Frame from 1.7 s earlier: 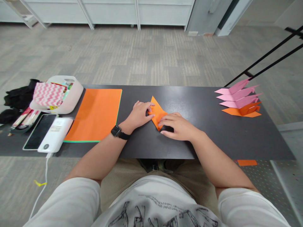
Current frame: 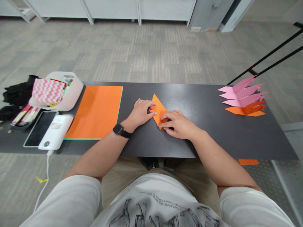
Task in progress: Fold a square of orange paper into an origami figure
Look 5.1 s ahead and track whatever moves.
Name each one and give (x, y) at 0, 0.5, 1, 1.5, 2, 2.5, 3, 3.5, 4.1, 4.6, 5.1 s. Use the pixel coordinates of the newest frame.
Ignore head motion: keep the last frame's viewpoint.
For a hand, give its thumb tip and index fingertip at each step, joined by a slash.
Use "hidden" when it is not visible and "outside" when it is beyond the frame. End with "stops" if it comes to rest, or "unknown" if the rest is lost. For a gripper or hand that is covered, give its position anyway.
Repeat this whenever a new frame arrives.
left hand: (154, 113)/(155, 107) (155, 113)/(155, 108) (154, 112)/(155, 111) (150, 118)/(159, 117) (153, 128)/(157, 120) stops
right hand: (165, 128)/(158, 128) (167, 129)/(159, 131) (167, 130)/(159, 131) (168, 130)/(159, 131) (168, 130)/(158, 130) (168, 130)/(158, 130) (168, 131)/(158, 130) (169, 131)/(158, 131) (168, 123)/(158, 121) (164, 119)/(154, 115) (165, 120)/(153, 113)

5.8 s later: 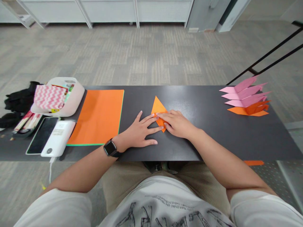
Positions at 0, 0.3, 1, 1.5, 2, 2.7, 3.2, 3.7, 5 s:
left hand: (156, 142)/(163, 128) (156, 146)/(163, 130) (155, 137)/(160, 127) (156, 138)/(160, 127) (155, 133)/(158, 122) (155, 133)/(158, 123) (154, 141)/(161, 130) (157, 146)/(163, 134) (156, 130)/(160, 124)
right hand: (166, 123)/(156, 115) (167, 123)/(155, 115) (162, 128)/(156, 114) (162, 128)/(155, 116) (161, 130)/(155, 118) (160, 130)/(155, 118) (167, 123)/(155, 118) (167, 123)/(155, 118) (175, 119)/(167, 114)

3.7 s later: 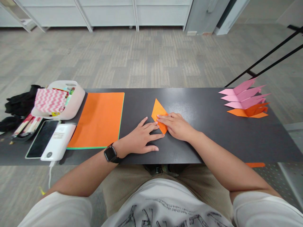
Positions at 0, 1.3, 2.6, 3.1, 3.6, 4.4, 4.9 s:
left hand: (157, 149)/(163, 137) (157, 133)/(160, 127) (158, 132)/(158, 126) (158, 134)/(162, 126) (157, 131)/(162, 130) (157, 132)/(162, 129) (158, 131)/(162, 127)
right hand: (168, 125)/(156, 120) (175, 121)/(167, 116) (168, 119)/(165, 119) (163, 118)/(161, 116) (164, 124)/(163, 124) (164, 124)/(160, 124) (164, 124)/(160, 123)

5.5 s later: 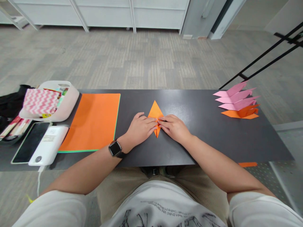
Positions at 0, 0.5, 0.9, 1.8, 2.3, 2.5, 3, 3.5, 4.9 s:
right hand: (160, 125)/(155, 124) (160, 125)/(155, 124) (166, 124)/(160, 122) (164, 126)/(159, 123) (166, 131)/(160, 127) (167, 132)/(158, 131) (167, 136)/(157, 139) (170, 132)/(159, 133) (168, 134)/(156, 133)

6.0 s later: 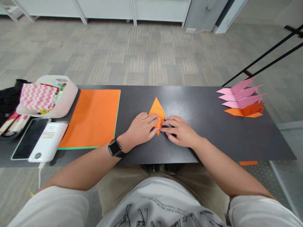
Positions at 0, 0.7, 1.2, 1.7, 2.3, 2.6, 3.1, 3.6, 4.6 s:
left hand: (158, 128)/(160, 121) (162, 134)/(161, 121) (162, 134)/(161, 120) (158, 126)/(158, 123) (149, 113)/(154, 109) (151, 115)/(151, 108) (152, 116)/(152, 114) (150, 115)/(150, 115) (151, 121)/(151, 121)
right hand: (167, 133)/(157, 131) (168, 124)/(161, 121) (167, 123)/(161, 120) (166, 125)/(161, 121) (161, 112)/(158, 108) (162, 112)/(158, 110) (163, 114)/(159, 111) (161, 114)/(160, 115) (165, 122)/(158, 119)

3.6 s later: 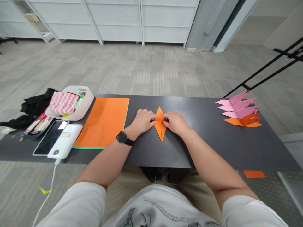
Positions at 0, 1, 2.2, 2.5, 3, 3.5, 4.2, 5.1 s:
left hand: (155, 121)/(155, 121) (155, 127)/(155, 126) (161, 129)/(160, 123) (155, 120)/(157, 118) (155, 122)/(157, 121) (156, 125)/(161, 121) (153, 124)/(158, 126) (159, 132)/(162, 132)
right hand: (164, 121)/(164, 121) (168, 127)/(161, 125) (169, 125)/(164, 122) (168, 123)/(165, 120) (167, 123)/(163, 123) (167, 125)/(163, 122) (170, 129)/(166, 127) (169, 128)/(167, 126)

